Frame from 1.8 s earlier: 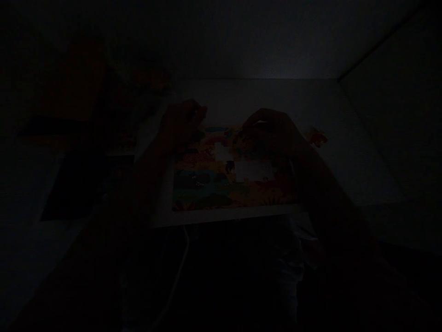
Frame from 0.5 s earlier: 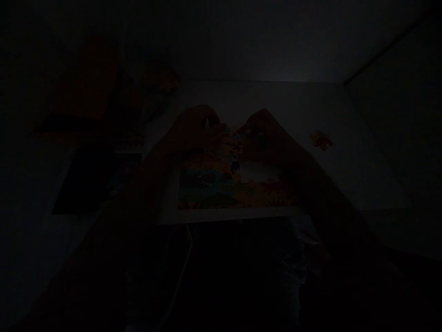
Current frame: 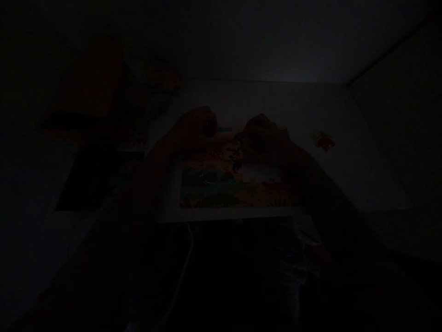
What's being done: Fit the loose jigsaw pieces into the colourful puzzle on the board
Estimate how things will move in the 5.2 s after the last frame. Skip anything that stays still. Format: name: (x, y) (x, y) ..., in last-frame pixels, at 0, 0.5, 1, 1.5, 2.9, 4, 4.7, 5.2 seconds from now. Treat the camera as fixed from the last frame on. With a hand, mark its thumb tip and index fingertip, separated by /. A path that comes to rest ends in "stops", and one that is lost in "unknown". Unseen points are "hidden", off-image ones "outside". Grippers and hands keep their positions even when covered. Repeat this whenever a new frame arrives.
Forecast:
left hand: (225, 141)/(212, 134) (227, 146)/(211, 136) (228, 150)/(220, 127) (229, 149)/(221, 127) (229, 141)/(219, 128) (229, 135)/(219, 127) (229, 140)/(219, 127) (231, 137)/(219, 128)
right hand: (235, 164)/(234, 139) (234, 156)/(235, 137) (233, 146)/(238, 130) (232, 154)/(236, 130) (246, 143)/(255, 146) (250, 142)/(248, 135) (250, 144)/(251, 137) (248, 159)/(247, 138)

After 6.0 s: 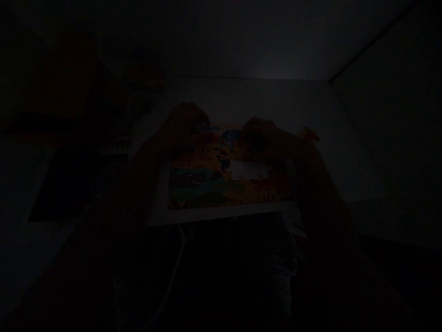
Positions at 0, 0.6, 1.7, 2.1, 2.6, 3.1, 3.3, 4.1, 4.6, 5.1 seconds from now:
orange-red jigsaw piece: (309, 136) (309, 136) (309, 136) (309, 136) (309, 136) (309, 136) (305, 136) (263, 171) (260, 173) (258, 171)
yellow patterned jigsaw piece: (242, 148) (242, 149) (241, 164) (236, 169) stops
right hand: (240, 161)/(237, 143) (237, 164)/(236, 139) (238, 177)/(235, 156) (239, 193)/(232, 169) (231, 199)/(226, 168) (300, 147)/(310, 134) (301, 142)/(314, 134) (271, 158)/(281, 159) (261, 171)/(255, 160) (247, 192)/(242, 165)

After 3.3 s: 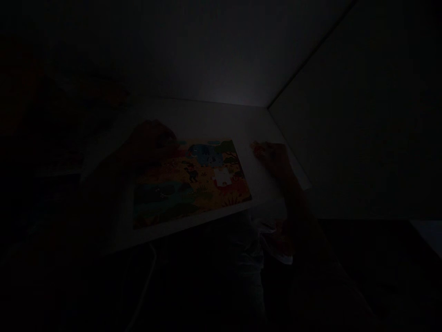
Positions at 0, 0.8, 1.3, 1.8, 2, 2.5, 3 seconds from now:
orange-red jigsaw piece: (257, 148) (227, 179) stops
left hand: (183, 147)/(174, 142) (178, 147)/(174, 141) (179, 148)/(176, 141) (179, 147)/(176, 141) (179, 146)/(176, 141) (178, 146)/(174, 141) (165, 134)/(161, 139)
right hand: (254, 153)/(263, 146) (231, 167)/(240, 167) (225, 179)/(220, 170) (215, 199)/(208, 176) (216, 198)/(212, 176) (210, 200)/(210, 177) (208, 196)/(211, 171)

